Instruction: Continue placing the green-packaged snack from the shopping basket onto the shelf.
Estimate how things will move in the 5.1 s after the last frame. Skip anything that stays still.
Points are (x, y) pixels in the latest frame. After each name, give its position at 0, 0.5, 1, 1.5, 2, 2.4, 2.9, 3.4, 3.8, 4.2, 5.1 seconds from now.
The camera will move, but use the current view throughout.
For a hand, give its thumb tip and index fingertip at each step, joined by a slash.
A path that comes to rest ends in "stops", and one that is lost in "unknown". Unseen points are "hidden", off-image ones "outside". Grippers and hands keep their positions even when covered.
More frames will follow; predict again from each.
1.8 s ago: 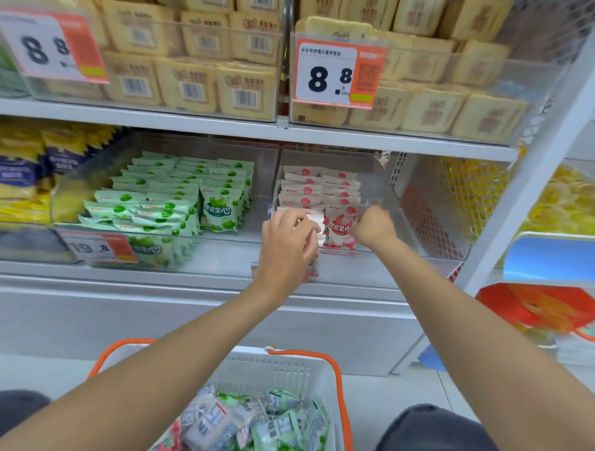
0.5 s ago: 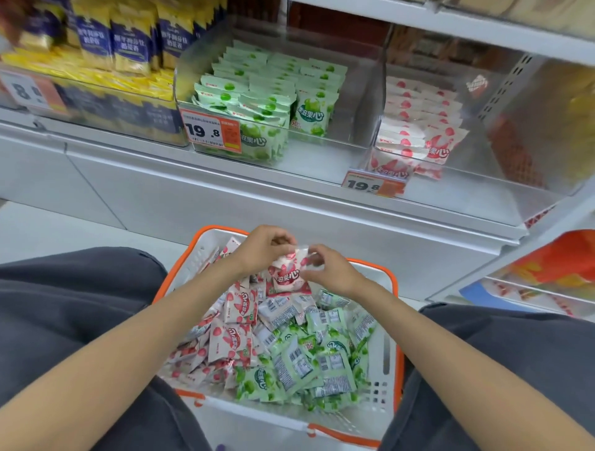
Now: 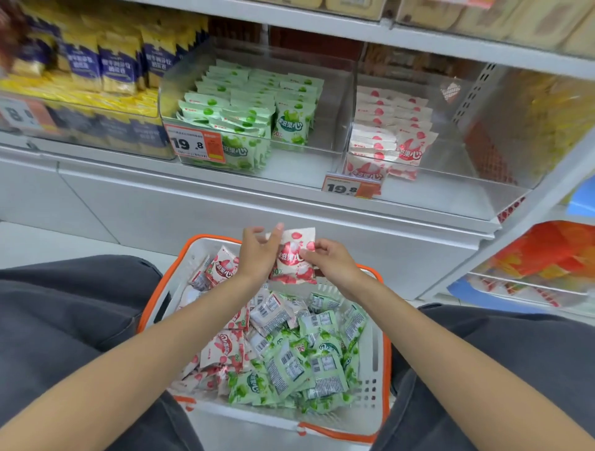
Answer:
pink and white snack packet: (294, 255) (347, 210) (420, 162) (407, 162) (404, 157) (400, 157) (405, 155) stops
pink and white snack packet: (223, 267) (223, 267) (223, 267) (223, 267) (223, 267) (223, 267) (223, 267) (223, 267) (233, 264) (260, 268) (470, 116)
left hand: (280, 225)/(272, 232) (333, 187)/(337, 212) (414, 119)/(397, 155) (389, 135)/(385, 146) (388, 139)/(386, 146) (388, 140)/(386, 148) (372, 150)/(380, 151) (228, 290)/(230, 283) (235, 270)/(223, 255) (257, 265)/(255, 270) (396, 139)/(399, 135)
right hand: (299, 254)/(299, 253) (357, 200)/(360, 218) (423, 153)/(420, 154) (412, 155)/(420, 161) (397, 172)/(418, 164) (388, 174)/(396, 166) (423, 149)/(431, 135) (312, 306)/(308, 310) (308, 310)/(306, 317) (310, 306)/(305, 297) (462, 138)/(470, 128)

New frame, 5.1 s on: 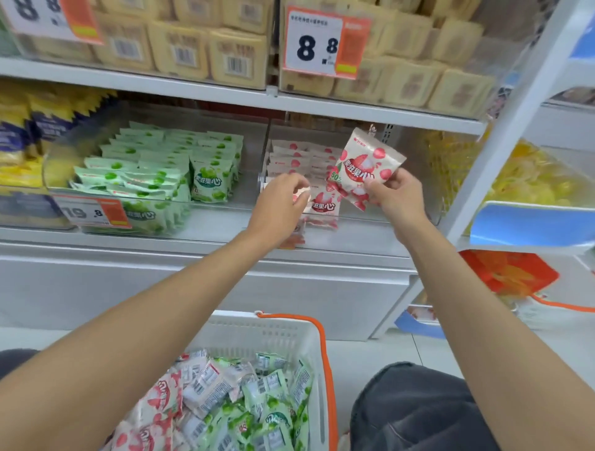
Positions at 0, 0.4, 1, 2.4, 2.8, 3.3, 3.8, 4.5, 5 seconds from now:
pink and white snack packet: (364, 168) (326, 209) (326, 208) (326, 217) (326, 217) (326, 217) (326, 217) hidden hidden
pink and white snack packet: (160, 396) hidden hidden (196, 374) (253, 317) (288, 262) (338, 193) (326, 219) (327, 221)
left hand: (305, 192)/(308, 187) (295, 200)/(299, 203) (294, 203)/(300, 200) (192, 367)/(195, 358) (245, 299)/(234, 284) (277, 237)/(267, 260) (291, 190)/(292, 202) (286, 196)/(293, 204) (188, 341)/(193, 347)
right hand: (364, 186)/(369, 178) (327, 213)/(345, 206) (332, 203)/(349, 183) (241, 368)/(235, 336) (264, 319)/(264, 315) (295, 274)/(294, 266) (346, 207)/(349, 203) (336, 207)/(348, 200) (245, 356)/(244, 359)

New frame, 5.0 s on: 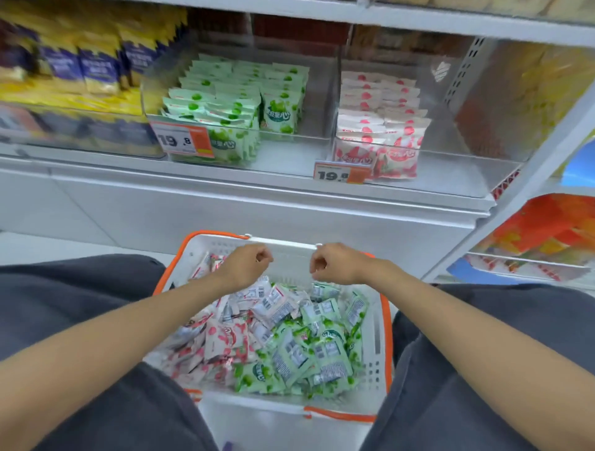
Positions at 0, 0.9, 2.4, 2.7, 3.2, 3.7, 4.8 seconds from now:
pink and white snack packet: (226, 338) (260, 324) (463, 101) (407, 153) (406, 156) (398, 159) (403, 160)
left hand: (264, 260)/(268, 265) (249, 333)/(264, 307) (379, 99)/(367, 131) (357, 112)/(351, 135) (359, 114)/(355, 135) (358, 115)/(356, 136) (340, 145)/(345, 159)
right hand: (316, 274)/(315, 277) (324, 297)/(320, 295) (467, 98)/(483, 91) (414, 150)/(419, 138) (404, 153)/(406, 112) (395, 149)/(412, 135) (403, 124)/(418, 106)

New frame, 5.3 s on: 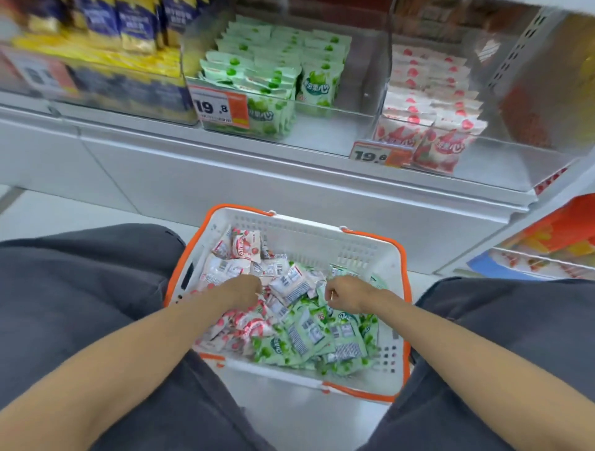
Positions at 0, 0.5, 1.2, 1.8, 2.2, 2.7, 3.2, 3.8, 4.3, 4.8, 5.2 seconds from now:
pink and white snack packet: (251, 323) (258, 320) (333, 254) (467, 133) (478, 116) (449, 142) stops
pink and white snack packet: (291, 284) (291, 284) (291, 284) (291, 284) (291, 284) (291, 284) (291, 284) (293, 283) (288, 283) (281, 276) (329, 243)
left hand: (253, 296)/(255, 298) (249, 314)/(265, 307) (342, 247)/(333, 251) (424, 118)/(423, 128) (439, 114)/(438, 114) (440, 106)/(440, 110) (406, 126)/(417, 130) (262, 284)/(267, 288) (262, 289)/(271, 296) (297, 292)/(289, 269) (334, 263)/(330, 261)
right hand: (330, 301)/(330, 303) (339, 296)/(337, 300) (342, 229)/(356, 252) (475, 138)/(480, 141) (483, 120)/(503, 118) (460, 130)/(476, 141) (446, 141)/(437, 138) (322, 282)/(321, 263) (292, 297)/(307, 271) (299, 255)/(294, 272) (344, 245)/(342, 239)

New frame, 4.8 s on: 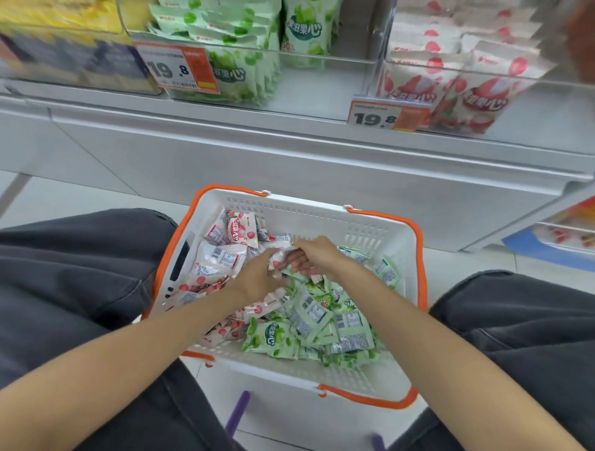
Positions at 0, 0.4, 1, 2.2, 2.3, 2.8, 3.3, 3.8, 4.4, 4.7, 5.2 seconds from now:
pink and white snack packet: (279, 262) (326, 229) outside (485, 84) (493, 82) (490, 91) (493, 83) stops
left hand: (293, 283)/(286, 256) (328, 256)/(325, 252) (487, 2)/outside (477, 31)/(471, 46) (489, 17)/(479, 34) (479, 64)/(440, 81) (498, 30)/(472, 4) (489, 34)/(468, 22) (475, 26)/(467, 21) outside outside
right hand: (295, 242)/(289, 261) (339, 234)/(337, 226) outside (490, 81)/(489, 84) (493, 72)/(483, 76) (483, 78)/(499, 82) (545, 7)/(517, 59) outside/(486, 31) (493, 20)/(463, 102) outside/(533, 50) outside/(471, 11)

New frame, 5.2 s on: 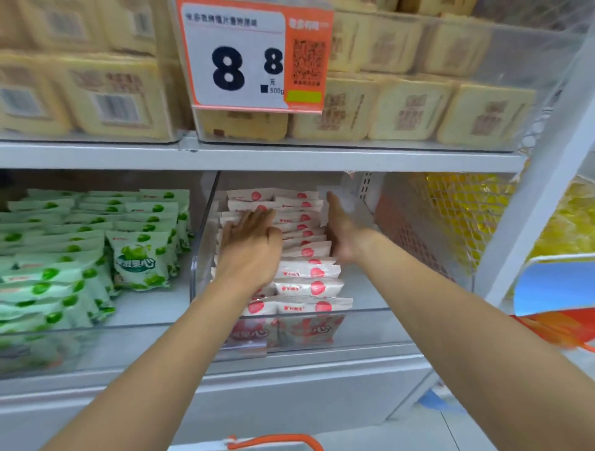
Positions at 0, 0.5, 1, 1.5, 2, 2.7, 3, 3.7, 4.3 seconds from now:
green snack packet: hidden hidden outside outside outside outside outside (133, 276) (88, 298)
left hand: (267, 230)/(270, 212) (266, 228)/(275, 222) (227, 352)/(232, 359) outside outside (64, 346)/(10, 431) (26, 227)/outside (33, 268)/(58, 260) (75, 384)/(84, 382)
right hand: (327, 193)/(297, 227) (332, 186)/(309, 218) (273, 359)/(263, 353) outside outside (84, 425)/(86, 424) (56, 308)/(68, 307) (132, 277)/(157, 268) (123, 400)/(101, 385)

